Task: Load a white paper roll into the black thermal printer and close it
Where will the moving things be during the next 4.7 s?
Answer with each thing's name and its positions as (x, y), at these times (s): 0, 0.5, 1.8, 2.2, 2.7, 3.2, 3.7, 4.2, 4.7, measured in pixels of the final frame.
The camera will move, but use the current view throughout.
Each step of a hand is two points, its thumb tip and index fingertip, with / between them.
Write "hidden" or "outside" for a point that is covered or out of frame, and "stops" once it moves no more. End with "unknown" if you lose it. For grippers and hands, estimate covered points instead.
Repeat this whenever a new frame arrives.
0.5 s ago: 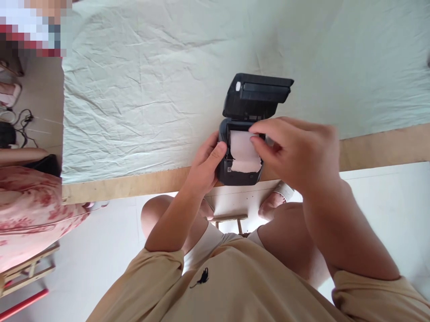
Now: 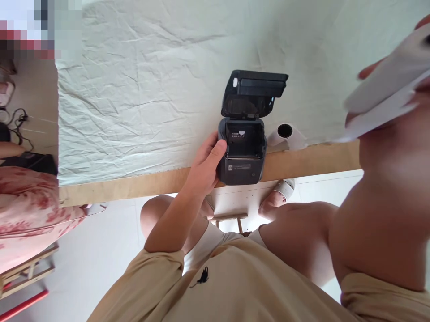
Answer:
white paper roll with small core: (393, 79) (317, 105) stops
white paper roll with wide core: (282, 136) (282, 136) (246, 144) (245, 150) (245, 156) (246, 152) (245, 155) (246, 164) (246, 164)
left hand: (228, 132)/(234, 136) (229, 131)/(233, 135) (232, 141)/(238, 136) (248, 163)/(232, 129) (247, 161)/(231, 130) (246, 151)/(232, 127) (246, 166)/(231, 131) (244, 156)/(230, 131) (242, 148)/(229, 128)
right hand: (362, 99)/(356, 69) (313, 116)/(326, 87) (255, 144)/(247, 158) (278, 129)/(294, 87) (262, 148)/(255, 122) (266, 145)/(256, 117) (264, 146)/(254, 121) (249, 153)/(245, 118) (284, 138)/(277, 142)

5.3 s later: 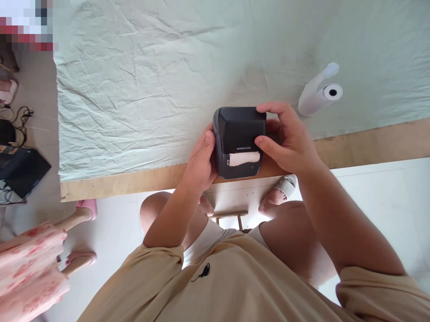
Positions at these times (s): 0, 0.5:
right hand: (253, 139)/(251, 111) (244, 156)/(246, 112)

